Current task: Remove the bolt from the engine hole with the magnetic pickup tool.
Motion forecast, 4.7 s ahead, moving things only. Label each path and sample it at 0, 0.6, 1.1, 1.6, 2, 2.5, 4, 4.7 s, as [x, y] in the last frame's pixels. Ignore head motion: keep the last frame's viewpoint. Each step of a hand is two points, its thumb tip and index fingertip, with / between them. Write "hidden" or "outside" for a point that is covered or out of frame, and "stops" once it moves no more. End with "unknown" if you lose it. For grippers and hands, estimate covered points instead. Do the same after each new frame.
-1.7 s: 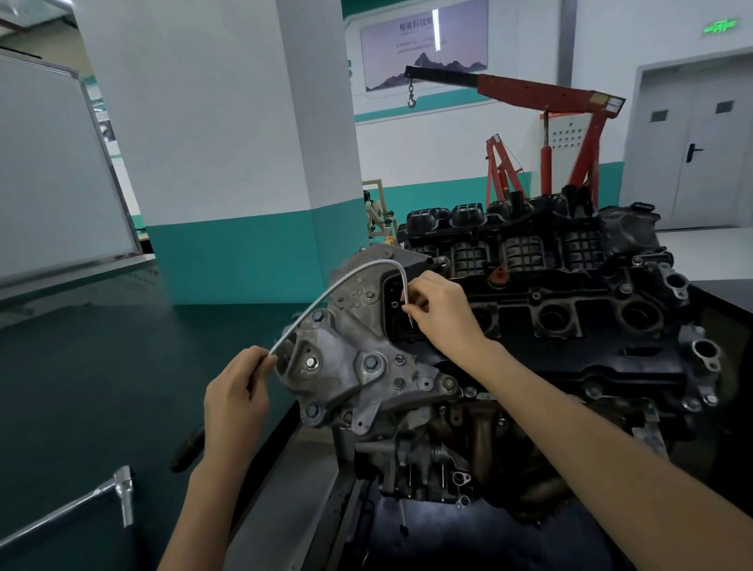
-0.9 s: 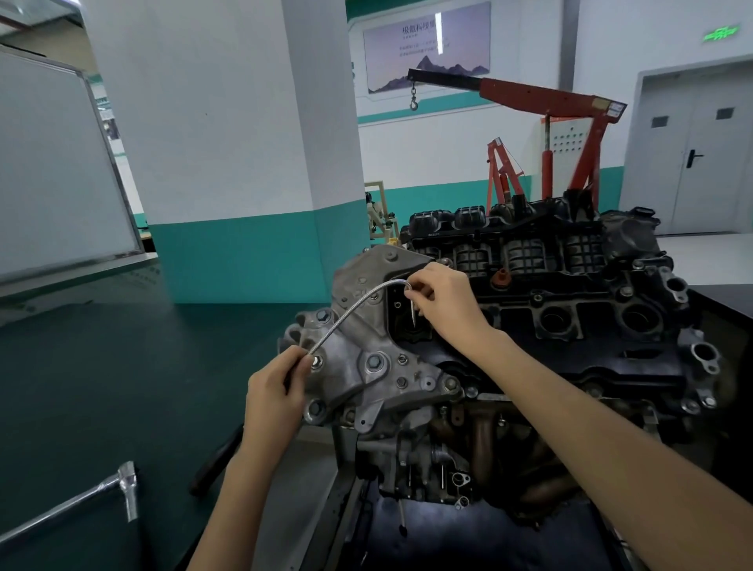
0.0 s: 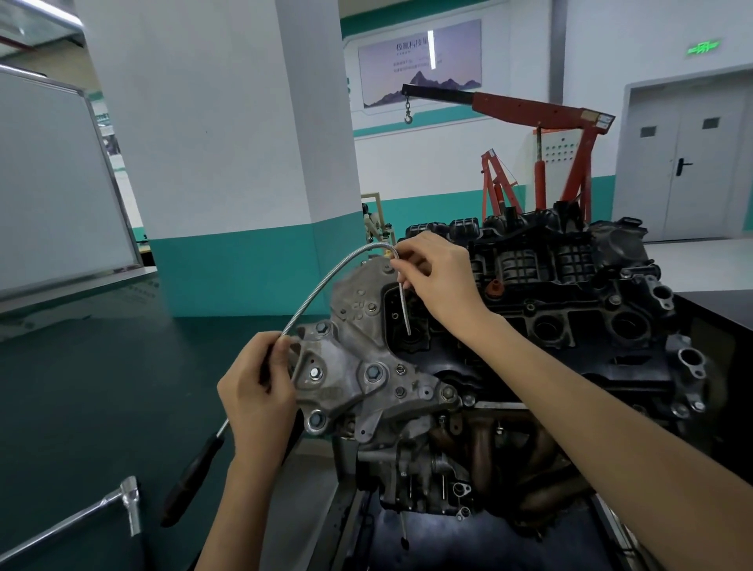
flexible magnetic pickup tool with black handle: [294, 320] [311, 323] [310, 327] [326, 354] [311, 325] [298, 319] [324, 359] [366, 329]
left hand: [281, 338]/[292, 351] [296, 343]/[306, 357] [296, 344]/[307, 359] [317, 365]/[324, 383] [296, 343]/[309, 358] [284, 341]/[296, 360] [315, 375]/[323, 397] [364, 325]/[356, 365]
right hand: [394, 259]/[392, 251] [401, 282]/[404, 292] [404, 286]/[407, 296] [409, 289]/[406, 296] [406, 256]/[396, 259] [404, 238]/[394, 238] [407, 268]/[410, 278] [413, 292]/[412, 290]

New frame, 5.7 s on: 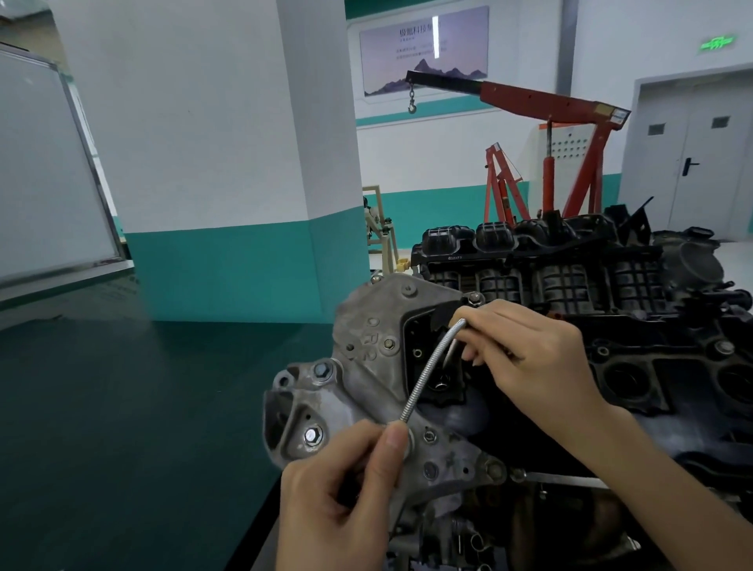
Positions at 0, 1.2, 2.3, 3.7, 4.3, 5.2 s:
flexible magnetic pickup tool with black handle: [407, 414] [378, 357] [400, 430] [549, 395] [623, 375] [483, 330]
left hand: [409, 438]/[397, 496] [374, 377]/[363, 442] [409, 446]/[412, 504] [469, 337]/[471, 329] [448, 368]/[433, 341] [332, 372]/[363, 411]
right hand: [456, 321]/[450, 314] [443, 298]/[434, 291] [459, 381]/[441, 383] [518, 326]/[539, 393] [633, 291]/[625, 369] [503, 221]/[485, 301]

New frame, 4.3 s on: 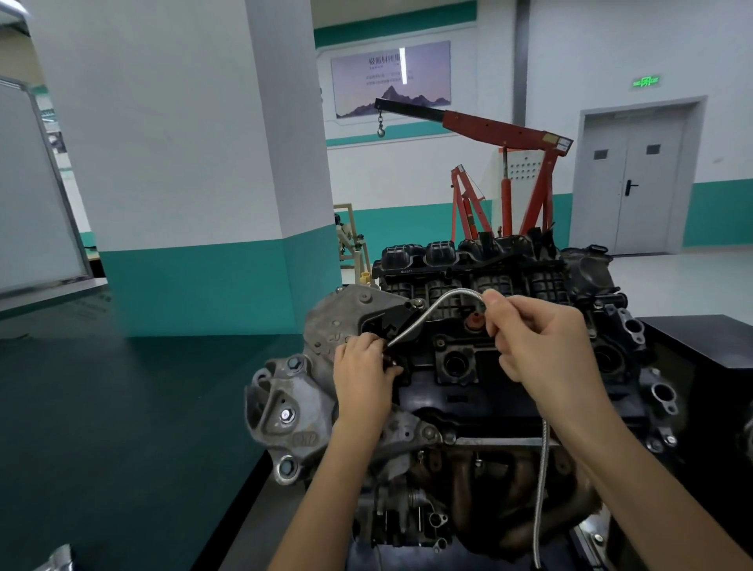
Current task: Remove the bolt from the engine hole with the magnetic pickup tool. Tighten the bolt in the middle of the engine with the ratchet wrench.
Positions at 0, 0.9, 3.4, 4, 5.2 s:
flexible magnetic pickup tool with black handle: [529, 359] [426, 328] [60, 474] stops
chrome ratchet wrench with extension bar: [60, 558] [60, 558] [60, 558] [113, 545] [567, 403]
bolt-like spark plug: hidden [324, 363] [119, 458] stops
left hand: [396, 358]/[384, 338] [301, 352]/[323, 379] unknown
right hand: [489, 290]/[488, 340] [402, 249]/[392, 296] unknown

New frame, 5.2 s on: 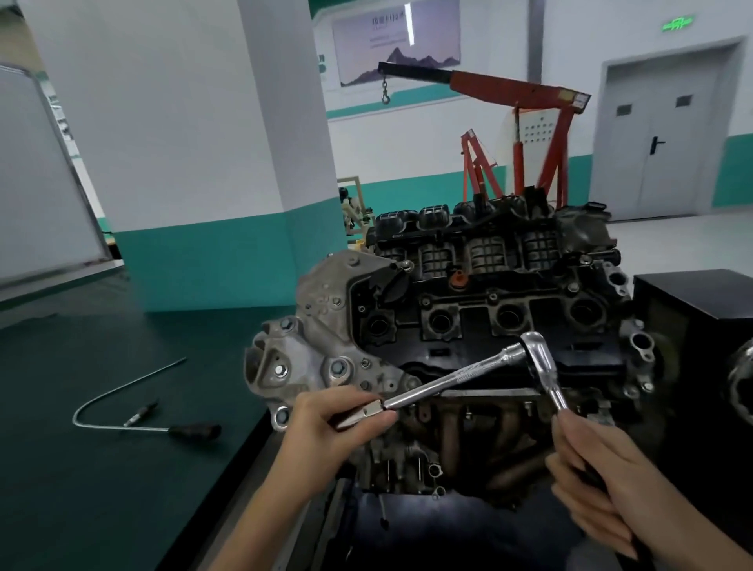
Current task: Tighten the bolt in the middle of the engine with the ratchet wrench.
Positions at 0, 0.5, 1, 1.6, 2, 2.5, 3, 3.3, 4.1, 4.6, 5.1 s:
chrome ratchet wrench with extension bar: [535, 348] [545, 367] [544, 363] [548, 359] [597, 275] [526, 286] [448, 282] [433, 292] [430, 295] [436, 293] [431, 297]
left hand: [399, 414]/[392, 408] [414, 421]/[396, 418] [397, 401]/[389, 401] [416, 391]/[407, 402] [486, 328]/[478, 319] [428, 340]/[462, 301] [435, 332]/[439, 307] [454, 296]/[461, 299] [454, 287]/[456, 312] [453, 296]/[463, 303] [460, 290]/[456, 316]
right hand: [557, 411]/[573, 466] [563, 436]/[587, 493] [557, 443]/[589, 506] [579, 445]/[578, 496] [639, 357]/[640, 416] [565, 350]/[593, 384] [501, 322]/[530, 341] [469, 326]/[497, 343] [471, 382]/[496, 394] [525, 321]/[535, 322] [465, 399]/[476, 396]

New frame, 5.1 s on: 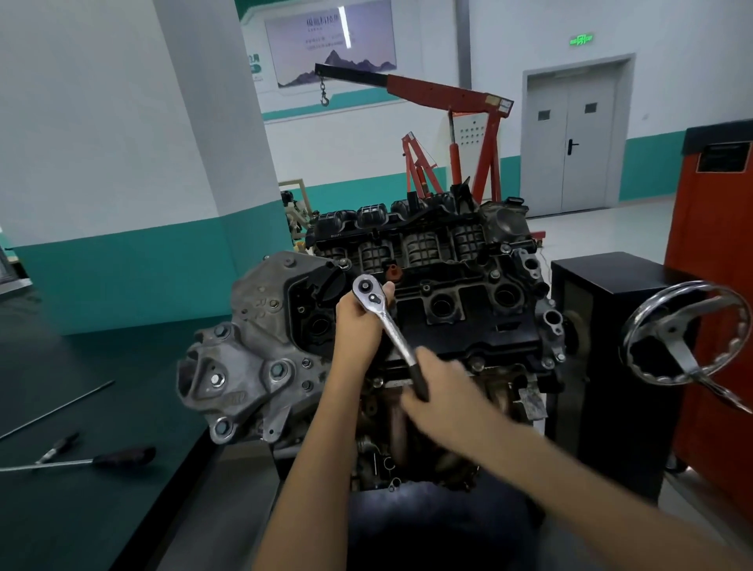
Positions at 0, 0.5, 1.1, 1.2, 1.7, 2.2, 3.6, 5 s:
chrome ratchet wrench with extension bar: [369, 293] [364, 294] [376, 292] [379, 295] [385, 289] [364, 304] [368, 309] [372, 309]
right hand: [401, 385]/[410, 381] [393, 384]/[405, 381] [445, 350]/[450, 343] [412, 386]/[423, 380] [466, 331]/[459, 327] [373, 402]/[377, 376] [370, 409]/[376, 385] [368, 410]/[371, 388]

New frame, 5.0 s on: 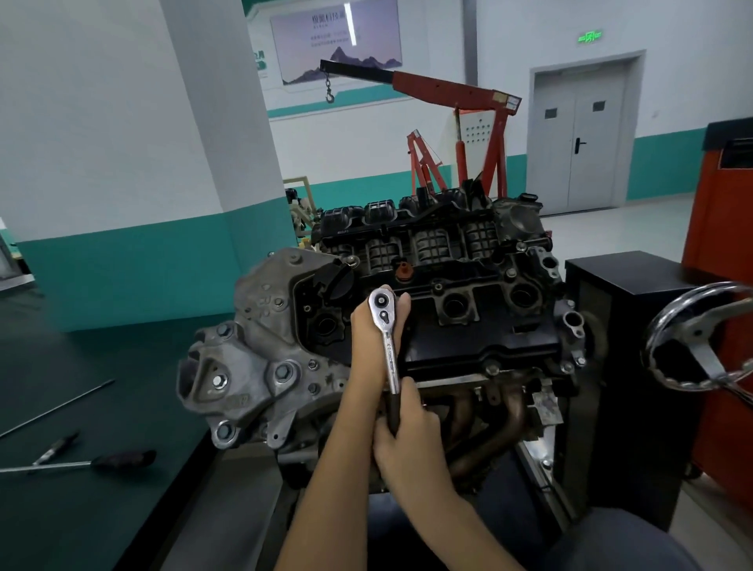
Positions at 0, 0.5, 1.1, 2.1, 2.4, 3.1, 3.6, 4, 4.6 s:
chrome ratchet wrench with extension bar: [382, 308] [383, 304] [400, 299] [395, 313] [382, 315] [389, 312] [389, 309] [388, 310] [380, 311]
left hand: [408, 295]/[387, 316] [406, 300]/[392, 317] [413, 302]/[415, 316] [410, 300]/[393, 320] [406, 301]/[388, 320] [408, 299]/[392, 319] [409, 288]/[387, 317] [411, 294]/[384, 315] [406, 292]/[380, 315]
right hand: [378, 416]/[381, 392] [469, 357]/[467, 347] [490, 329]/[475, 321] [451, 394]/[454, 384] [410, 419]/[409, 386] [414, 391]/[432, 402] [435, 380]/[454, 386] [437, 393]/[439, 386] [389, 404]/[391, 390]

